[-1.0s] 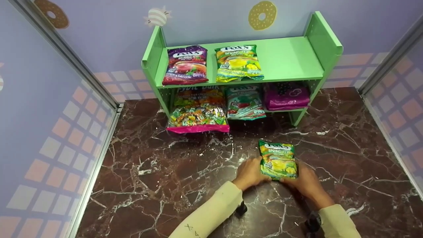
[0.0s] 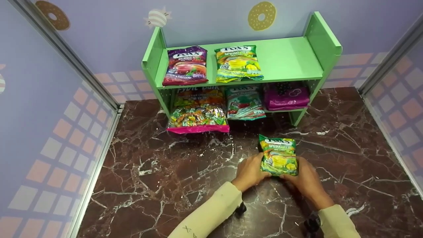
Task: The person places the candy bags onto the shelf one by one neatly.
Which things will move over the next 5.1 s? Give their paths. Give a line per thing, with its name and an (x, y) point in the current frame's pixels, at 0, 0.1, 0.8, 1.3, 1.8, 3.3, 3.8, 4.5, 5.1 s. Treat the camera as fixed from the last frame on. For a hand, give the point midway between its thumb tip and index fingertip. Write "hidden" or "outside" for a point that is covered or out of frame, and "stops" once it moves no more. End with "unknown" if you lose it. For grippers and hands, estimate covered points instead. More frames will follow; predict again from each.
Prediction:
green and yellow Fox's candy bag: (278, 156) (278, 155) (280, 151) (280, 147) (282, 145) (287, 135) (289, 131) (291, 125) (292, 116)
left hand: (266, 161) (266, 161) (266, 156) (267, 153) (268, 151) (271, 144) (272, 140) (274, 134) (275, 125)
right hand: (286, 162) (286, 162) (288, 158) (289, 155) (290, 154) (296, 147) (298, 144) (300, 138) (301, 129)

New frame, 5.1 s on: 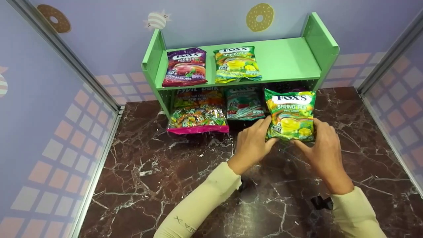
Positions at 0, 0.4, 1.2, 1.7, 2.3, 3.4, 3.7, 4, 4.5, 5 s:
green and yellow Fox's candy bag: (291, 116) (290, 109) (292, 98) (292, 92) (291, 88) (291, 80) (290, 77) (290, 73) (288, 69) (287, 66)
left hand: (273, 125) (273, 119) (273, 106) (275, 101) (275, 95) (276, 82) (275, 79) (274, 79) (272, 77) (272, 76)
right hand: (300, 128) (299, 122) (301, 109) (302, 103) (301, 95) (302, 82) (301, 79) (301, 76) (299, 73) (297, 72)

